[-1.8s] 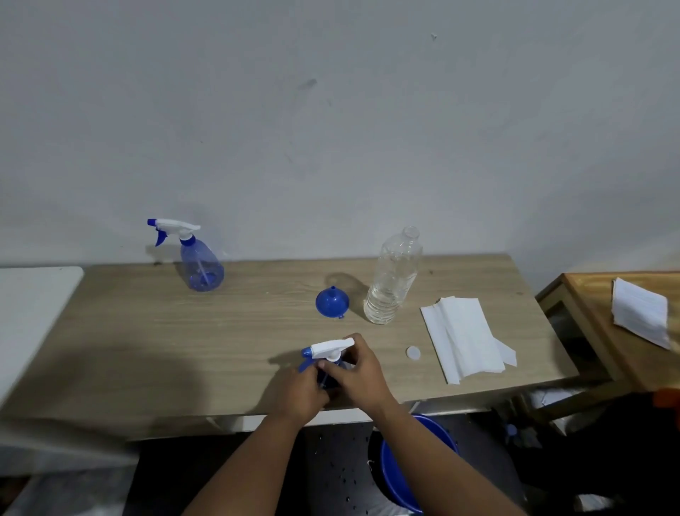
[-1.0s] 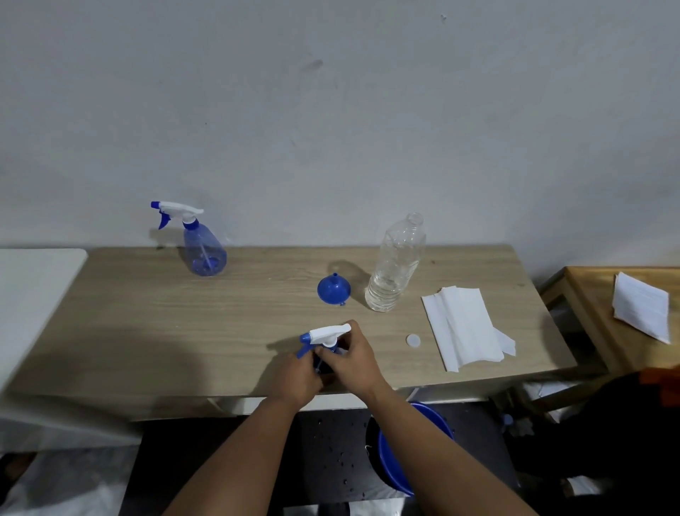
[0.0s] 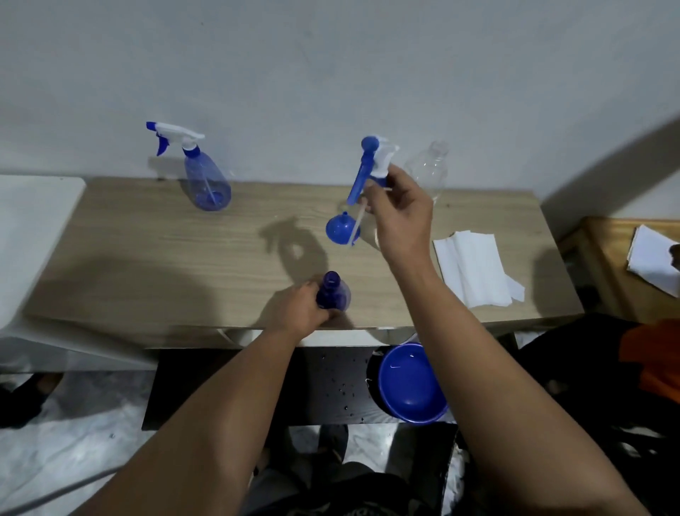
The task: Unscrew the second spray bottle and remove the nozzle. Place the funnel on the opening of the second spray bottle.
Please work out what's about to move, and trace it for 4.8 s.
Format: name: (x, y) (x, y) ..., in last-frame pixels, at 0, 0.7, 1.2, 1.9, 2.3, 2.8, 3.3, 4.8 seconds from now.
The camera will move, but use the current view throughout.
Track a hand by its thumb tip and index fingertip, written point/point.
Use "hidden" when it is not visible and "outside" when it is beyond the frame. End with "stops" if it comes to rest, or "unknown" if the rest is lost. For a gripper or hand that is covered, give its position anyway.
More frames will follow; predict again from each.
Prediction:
round blue spray bottle: (334, 295) (325, 294) (319, 277) (321, 276) (322, 278) (324, 284) (321, 284) (329, 287)
white and blue spray nozzle: (375, 161) (360, 279) stops
blue funnel: (342, 228) (342, 228) (337, 225) (328, 219) (335, 223) (320, 244) (325, 250) (327, 250)
clear plastic water bottle: (427, 176) (427, 176) (427, 176) (427, 176) (427, 176) (427, 176) (427, 176) (423, 199)
left hand: (343, 312)/(330, 283) (335, 312)/(324, 282) (325, 295)/(317, 268) (325, 295)/(317, 267) (331, 293)/(319, 267) (331, 295)/(326, 277) (328, 287)/(331, 276) (338, 298)/(299, 230)
right hand: (371, 191)/(367, 173) (364, 289)/(373, 289) (340, 221)/(345, 199) (322, 225)/(333, 197) (325, 219)/(344, 209) (317, 269)/(345, 239) (309, 277)/(339, 231) (415, 175)/(442, 163)

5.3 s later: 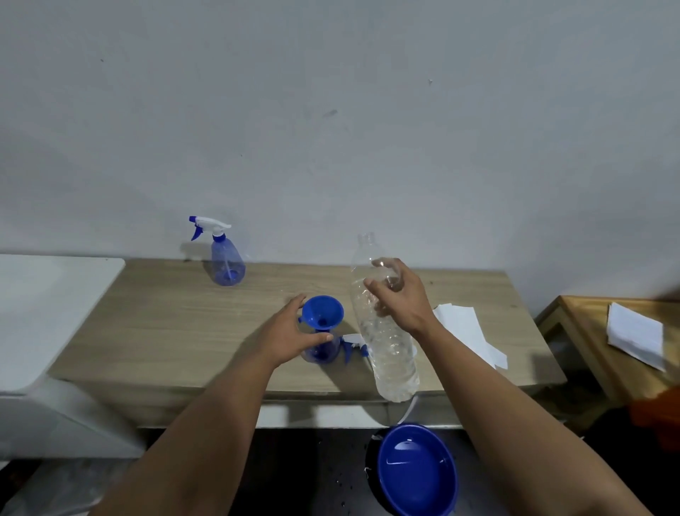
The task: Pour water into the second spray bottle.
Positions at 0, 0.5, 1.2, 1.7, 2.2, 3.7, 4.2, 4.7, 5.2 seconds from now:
clear plastic water bottle: (384, 319) (394, 368) (399, 376) (397, 372) (398, 371) (397, 317) (394, 270) (391, 275) (391, 269)
left hand: (334, 339)/(306, 294) (331, 337)/(313, 300) (332, 336)/(316, 304) (330, 336)/(315, 302) (327, 337)/(315, 303) (331, 335)/(314, 303) (330, 334)/(317, 302) (331, 334)/(316, 301) (332, 340)/(302, 294)
right hand: (366, 281)/(372, 267) (354, 325)/(358, 318) (350, 337)/(361, 334) (350, 337)/(361, 337) (351, 336)/(363, 339) (384, 290)/(393, 271) (380, 257)/(409, 242) (372, 268)/(407, 247) (399, 301)/(418, 286)

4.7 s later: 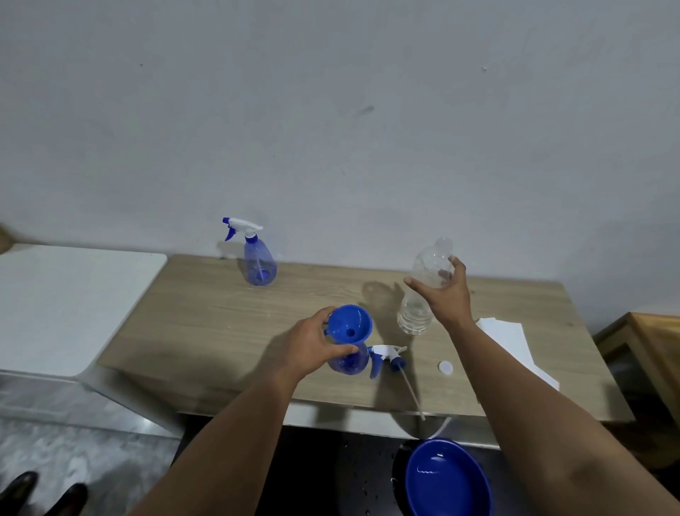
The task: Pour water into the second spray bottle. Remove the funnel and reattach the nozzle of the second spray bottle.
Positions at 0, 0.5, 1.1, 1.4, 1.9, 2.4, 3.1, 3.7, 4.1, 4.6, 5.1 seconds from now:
white and blue spray nozzle: (387, 354) (387, 354) (387, 354) (387, 354) (387, 354) (387, 354) (385, 354) (383, 354) (381, 336) (360, 277) (336, 319)
blue funnel: (350, 325) (350, 325) (342, 323) (341, 323) (350, 308) (368, 308) (383, 311) (372, 316) stops
left hand: (358, 351)/(344, 313) (359, 357)/(330, 304) (351, 367)/(346, 354) (350, 357)/(346, 353) (349, 353)/(346, 343) (345, 353)/(338, 349) (350, 359)/(348, 348) (335, 364)/(338, 351) (340, 367)/(337, 352) stops
right hand: (405, 280)/(447, 257) (434, 318)/(456, 303) (334, 351)/(350, 310) (340, 347)/(354, 316) (341, 330)/(362, 301) (356, 321)/(373, 306) (388, 331)/(397, 315) (391, 364)/(408, 361) (391, 348)/(395, 353) (359, 286)/(358, 280) (339, 335)/(341, 324)

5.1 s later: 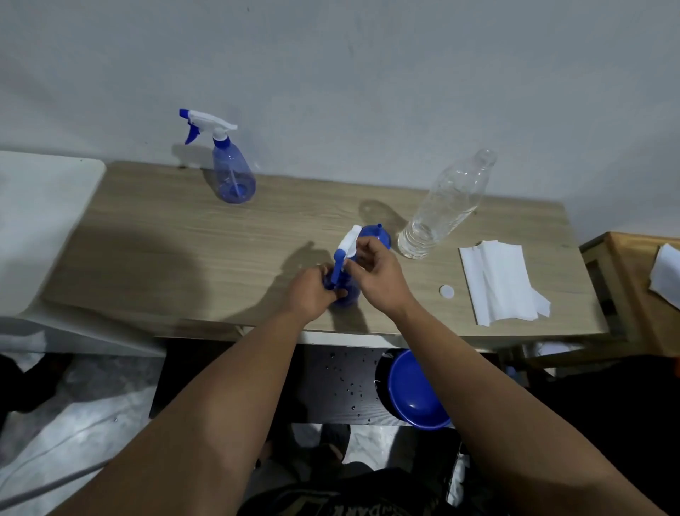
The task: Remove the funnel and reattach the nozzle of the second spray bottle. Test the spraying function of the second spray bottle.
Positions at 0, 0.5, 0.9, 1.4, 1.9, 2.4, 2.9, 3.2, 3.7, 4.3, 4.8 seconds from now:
round blue spray bottle: (344, 290) (342, 294) (341, 291) (340, 293) (342, 294) (342, 293) (339, 309) (303, 340) (305, 371) (298, 364) (236, 289)
white and blue spray nozzle: (345, 248) (342, 263) (344, 262) (342, 263) (344, 265) (345, 264) (351, 230) (268, 269) (261, 306) (255, 297) (185, 224)
left hand: (344, 296)/(338, 286) (339, 296)/(334, 291) (341, 296)/(335, 291) (337, 296)/(334, 290) (335, 299)/(335, 295) (335, 299)/(335, 292) (308, 285)/(295, 279) (235, 302)/(218, 288) (217, 321)/(194, 305) (196, 310)/(162, 289) (174, 278)/(167, 257)
right hand: (346, 266)/(348, 252) (333, 277)/(356, 268) (348, 283)/(352, 273) (336, 281)/(352, 271) (339, 279)/(343, 270) (335, 276)/(340, 272) (340, 247)/(340, 244) (267, 292)/(266, 299) (262, 323)/(272, 331) (257, 314)/(261, 323) (182, 239)/(181, 240)

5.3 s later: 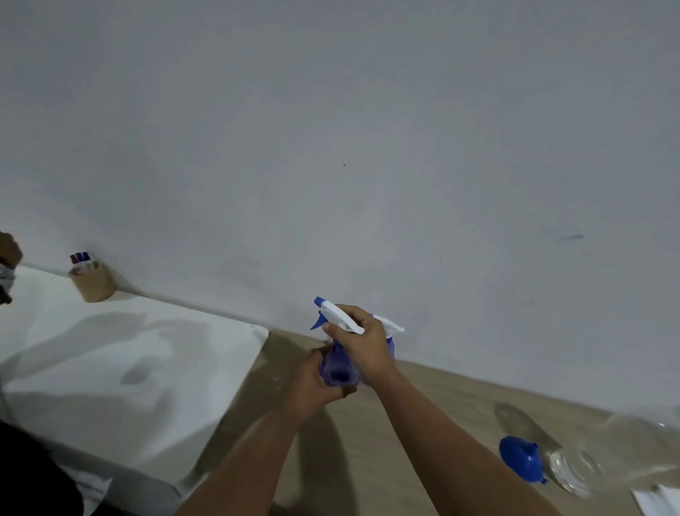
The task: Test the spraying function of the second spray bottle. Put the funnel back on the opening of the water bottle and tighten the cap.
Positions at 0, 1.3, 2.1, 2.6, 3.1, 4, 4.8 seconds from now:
white and blue spray nozzle: (336, 315) (329, 330) stops
clear plastic water bottle: (616, 452) (616, 452) (635, 453) (641, 456) (641, 460) (648, 463) (669, 474)
left hand: (360, 390)/(342, 354) (403, 424)/(399, 408) outside/(630, 410) outside/(649, 414) outside/(641, 412) outside/(636, 413) outside/(642, 425)
right hand: (326, 327)/(329, 315) (428, 433)/(426, 424) outside outside outside outside outside

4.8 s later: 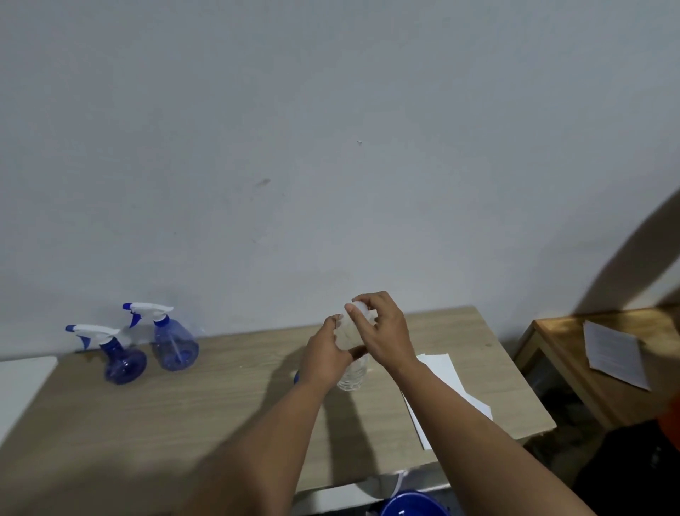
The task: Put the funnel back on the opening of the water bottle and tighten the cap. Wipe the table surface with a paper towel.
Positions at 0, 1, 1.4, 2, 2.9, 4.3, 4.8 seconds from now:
blue funnel: (296, 378) (314, 379) (314, 372) (305, 332) (300, 336) stops
clear plastic water bottle: (354, 348) (350, 340) (351, 338) (329, 293) stops
white bottle cap: (359, 309) (353, 301) (354, 299) (330, 252) stops
left hand: (374, 349)/(344, 318) (319, 398)/(306, 358) (318, 384)/(308, 356) (309, 343)/(298, 319) (330, 364)/(321, 337) (416, 406)/(406, 393) (416, 378)/(429, 363)
right hand: (352, 307)/(354, 306) (333, 348)/(362, 315) (332, 350)/(356, 321) (314, 301)/(336, 282) (383, 366)/(394, 347) (453, 382)/(449, 379) (463, 369)/(458, 367)

